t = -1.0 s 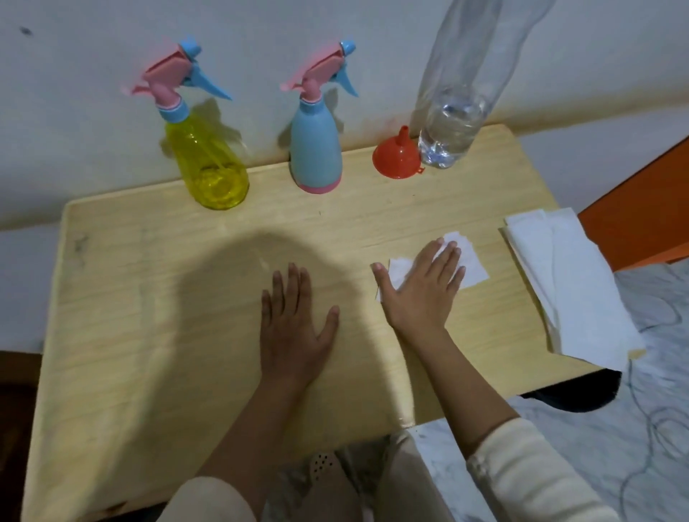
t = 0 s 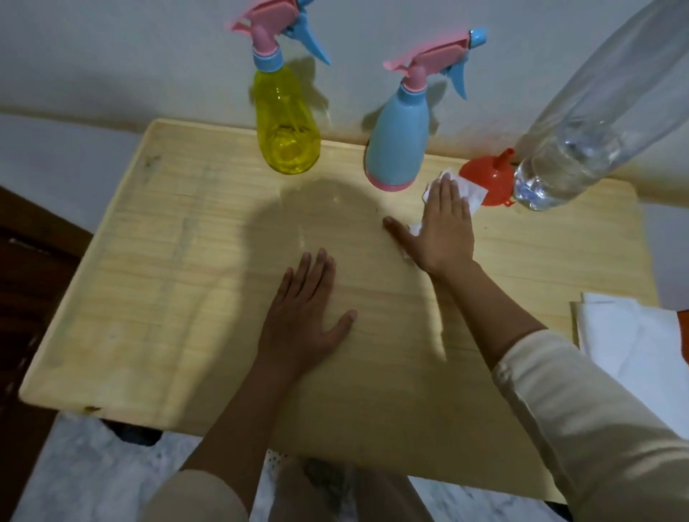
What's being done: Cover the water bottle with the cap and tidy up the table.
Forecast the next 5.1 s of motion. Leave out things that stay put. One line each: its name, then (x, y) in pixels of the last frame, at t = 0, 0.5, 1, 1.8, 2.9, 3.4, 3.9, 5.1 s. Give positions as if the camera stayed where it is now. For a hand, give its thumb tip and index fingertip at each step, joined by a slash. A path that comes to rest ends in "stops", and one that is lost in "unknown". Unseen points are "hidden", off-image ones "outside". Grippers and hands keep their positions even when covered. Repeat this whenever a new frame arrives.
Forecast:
small white tissue: (452, 198) (421, 210) (325, 213) (224, 170) (162, 185) (165, 219) (192, 260) (224, 263)
left hand: (352, 310)/(331, 259) (321, 317)/(308, 270) (156, 277)/(129, 231) (147, 269)/(109, 224) (151, 271)/(114, 227) (143, 276)/(111, 227) (144, 314)/(116, 269) (102, 351)/(103, 291)
right hand: (388, 217)/(440, 179) (382, 224)/(416, 196) (282, 217)/(326, 203) (212, 183)/(240, 159) (168, 211)/(161, 186) (173, 247)/(165, 221) (207, 293)/(205, 267) (179, 288)/(226, 258)

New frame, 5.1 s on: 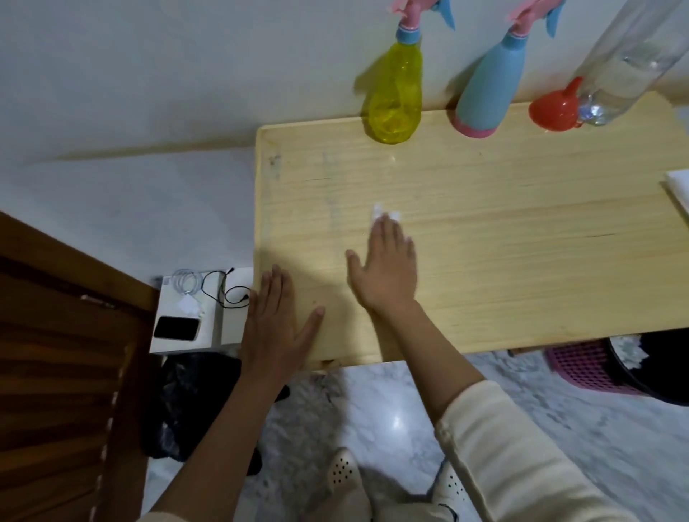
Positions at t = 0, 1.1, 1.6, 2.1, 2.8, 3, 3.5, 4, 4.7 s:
small white tissue: (385, 216) (585, 267) (433, 292) (430, 322) (418, 323) (415, 320) (425, 343) (461, 362) outside
left hand: (320, 308)/(284, 270) (385, 322)/(326, 306) (357, 347)/(318, 304) (350, 346)/(320, 309) (347, 348)/(317, 305) (349, 350)/(316, 303) (348, 350)/(316, 303) (374, 357)/(355, 329) outside
right hand: (351, 248)/(381, 215) (568, 298)/(576, 269) (404, 344)/(417, 309) (420, 343)/(419, 277) (425, 327)/(416, 300) (424, 334)/(412, 302) (420, 346)/(408, 322) (464, 369)/(453, 348) outside

